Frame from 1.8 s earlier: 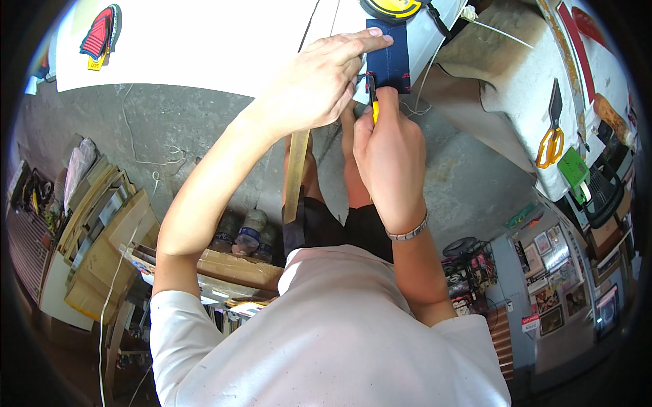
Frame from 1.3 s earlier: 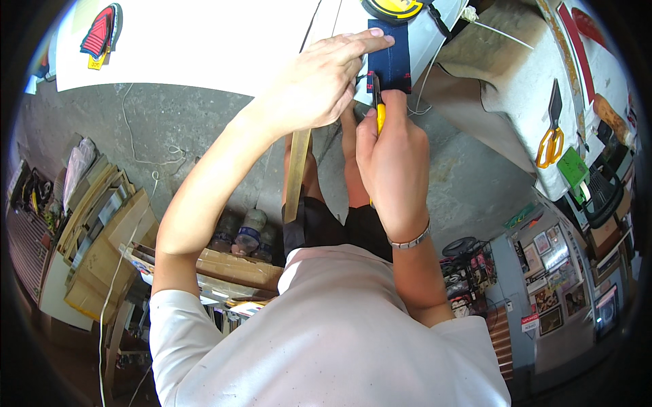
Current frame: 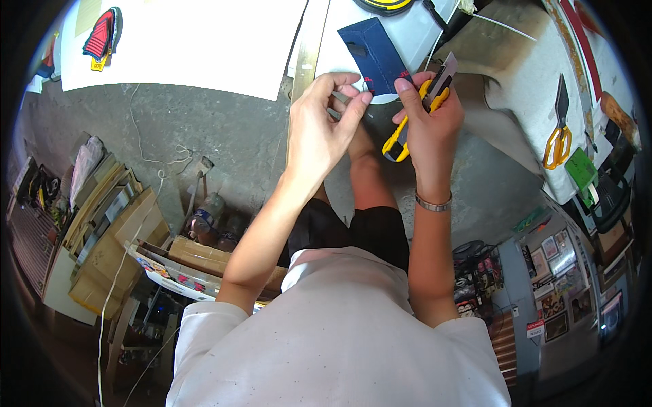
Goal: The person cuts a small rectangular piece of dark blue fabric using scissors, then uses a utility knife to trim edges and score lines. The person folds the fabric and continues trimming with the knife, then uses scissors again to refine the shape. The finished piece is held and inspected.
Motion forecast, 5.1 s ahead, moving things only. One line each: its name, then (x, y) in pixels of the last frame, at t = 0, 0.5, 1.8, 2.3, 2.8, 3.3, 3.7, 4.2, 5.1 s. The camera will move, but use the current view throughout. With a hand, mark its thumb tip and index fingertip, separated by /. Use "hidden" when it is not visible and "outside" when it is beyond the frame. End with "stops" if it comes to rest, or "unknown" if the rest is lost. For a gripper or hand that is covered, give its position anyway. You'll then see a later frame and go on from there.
dark blue fabric epaulette: (374, 57) (387, 84) (376, 283) (317, 351) (374, 355) (345, 316) (395, 204) (379, 62) (383, 57)
yellow and black utility knife: (420, 110) (426, 141) (469, 354) (506, 301) (470, 351) (435, 291) (471, 186) (418, 100) (427, 54)
left hand: (367, 97)/(355, 85) (365, 127)/(359, 129) (375, 299)/(364, 242) (289, 368)/(318, 323) (343, 364)/(377, 341) (258, 324)/(367, 280) (366, 216)/(368, 178) (362, 48)/(363, 31) (361, 72)/(349, 64)
right hand: (397, 81)/(412, 84) (416, 107)/(426, 107) (489, 341)/(473, 339) (508, 292)/(517, 275) (440, 364)/(439, 336) (403, 280)/(411, 252) (424, 194)/(427, 169) (401, 73)/(401, 54) (420, 51)/(414, 19)

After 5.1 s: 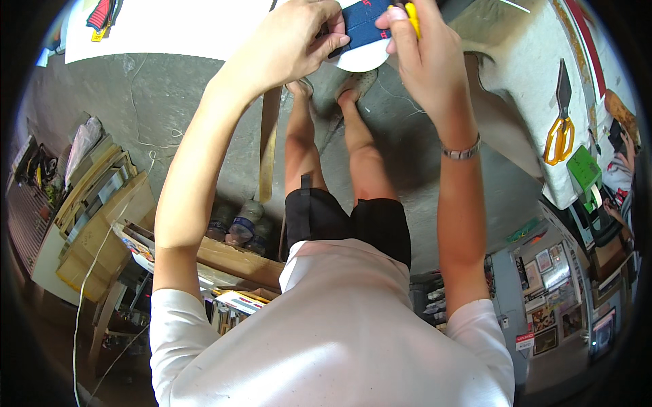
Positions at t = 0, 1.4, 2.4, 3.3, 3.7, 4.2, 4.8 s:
dark blue fabric epaulette: (365, 22) (375, 25) (375, 27) (357, 40) (359, 41) (350, 46) (356, 47)
yellow and black utility knife: (412, 18) (315, 110) (386, 98) (374, 76) (383, 78) (382, 68) (385, 72)
left hand: (343, 38)/(330, 31) (351, 40)/(334, 29) (341, 51)/(341, 41) (323, 60)/(317, 54) (328, 60)/(310, 44) (339, 54)/(327, 53) (336, 65)/(329, 67)
right hand: (402, 13)/outside (331, 79)/(328, 69) (397, 55)/(416, 56) (363, 76)/(369, 61) (365, 67)/(374, 54) (360, 50)/(369, 40) (366, 67)/(371, 53)

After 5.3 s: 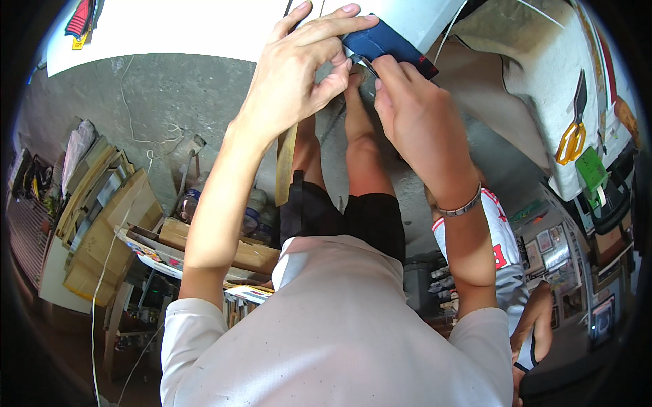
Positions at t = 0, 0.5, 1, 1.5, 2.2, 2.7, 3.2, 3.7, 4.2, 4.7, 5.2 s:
dark blue fabric epaulette: (391, 49) (388, 50) (388, 48) (384, 47) (380, 52) (370, 47) (366, 47) (369, 61) (395, 39) stops
yellow and black utility knife: (371, 68) (360, 63) (367, 63) (362, 64) (355, 65) (392, 82) (396, 75) (402, 90) (384, 80) (405, 71) (427, 63)
left hand: (352, 66)/(333, 72) (340, 66)/(333, 69) (344, 63)/(335, 67) (337, 62)/(330, 68) (331, 67)/(322, 75) (333, 66)/(325, 73) (330, 65)/(319, 66) (333, 74)/(330, 64) (353, 53)/(340, 51) (339, 50)/(330, 53) (328, 59)/(325, 60)
right hand: (376, 90)/(383, 74) (384, 94)/(382, 80) (378, 89)/(382, 75) (375, 94)/(378, 77) (371, 92)/(373, 81) (370, 72)/(387, 53) (363, 69)/(388, 48) (386, 72)/(394, 48) (372, 80)/(386, 73) (372, 76)/(379, 66) (391, 60)/(421, 30)

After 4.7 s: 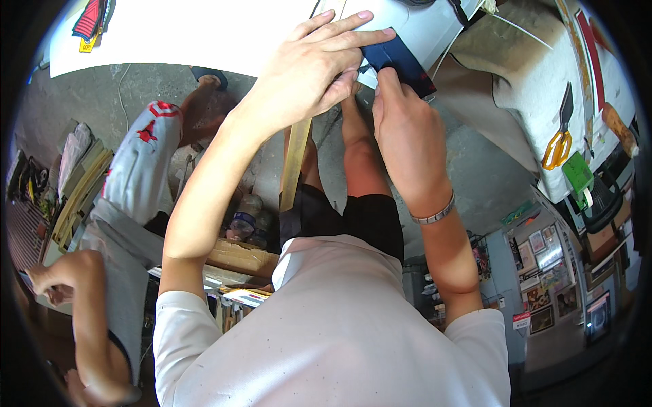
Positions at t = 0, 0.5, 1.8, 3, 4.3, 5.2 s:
dark blue fabric epaulette: (398, 62) (399, 65) (255, 274) (81, 229) hidden hidden
yellow and black utility knife: (408, 92) (428, 86) outside (393, 24) stops
left hand: (350, 72)/(342, 74) (340, 79)/(337, 80) (191, 263)/(262, 247) (72, 229)/(72, 218) unknown
right hand: (378, 95)/(384, 87) (396, 81)/(423, 55) (365, 6)/outside (47, 103)/(55, 84) unknown

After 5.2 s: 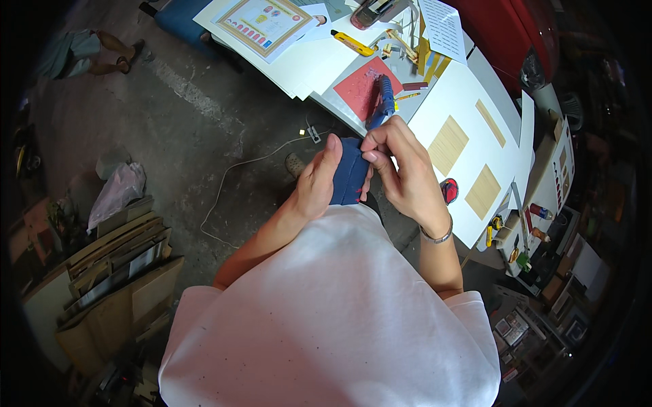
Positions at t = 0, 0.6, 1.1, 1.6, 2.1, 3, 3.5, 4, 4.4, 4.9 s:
dark blue fabric epaulette: (348, 171) (391, 196) (424, 188) (436, 183) (439, 205) (440, 270) (472, 271) (473, 247) (491, 230) (514, 237)
left hand: (327, 131)/(368, 161) (378, 224)/(402, 183) (415, 176)/(430, 176) (416, 144)/(442, 166) (437, 167)/(450, 194) (449, 265)/(447, 259) (476, 267)/(466, 271) (486, 229)/(479, 243) (502, 211)/(494, 227) (521, 219)/(518, 232)
right hand: (368, 155)/(370, 146) (391, 193)/(403, 202) (431, 180)/(442, 183) (453, 180)/(458, 164) (455, 195)/(457, 190) (455, 276)/(454, 265) (471, 274)/(474, 273) (483, 273)/(482, 272) (504, 264)/(506, 263) (504, 254)/(507, 251)

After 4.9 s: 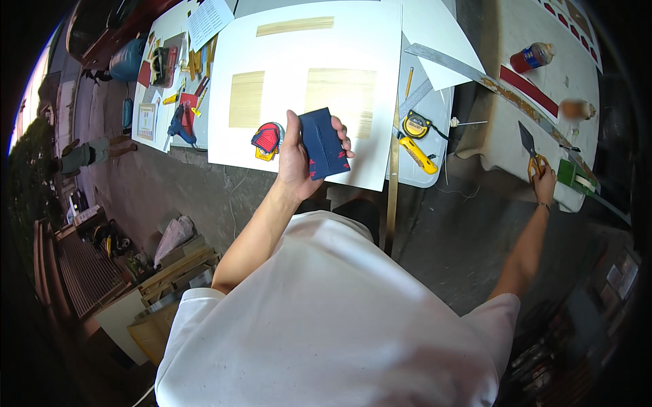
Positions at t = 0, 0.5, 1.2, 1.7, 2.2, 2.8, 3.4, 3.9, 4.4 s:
dark blue fabric epaulette: (323, 143) (298, 125) (235, 138) (227, 151) (226, 151) (230, 150) (241, 163) (245, 177) (247, 173)
orange-handled scissors: (533, 155) (432, 216) (276, 238) (264, 245) (279, 240) (298, 233) (273, 241) (275, 240) (270, 238)
left hand: (286, 108)/(336, 126) (265, 99)/(301, 106) (190, 115)/(246, 116) (175, 127)/(253, 130) (169, 126)/(262, 126) (174, 124)/(264, 126) (187, 132)/(276, 146) (190, 144)/(284, 158) (195, 141)/(284, 156)
right hand: (539, 174)/(544, 167) (439, 231)/(426, 217) (302, 270)/(320, 253) (289, 288)/(315, 253) (287, 270)/(323, 255) (299, 254)/(330, 253) (286, 274)/(319, 257) (286, 270)/(316, 261) (282, 276)/(318, 251)

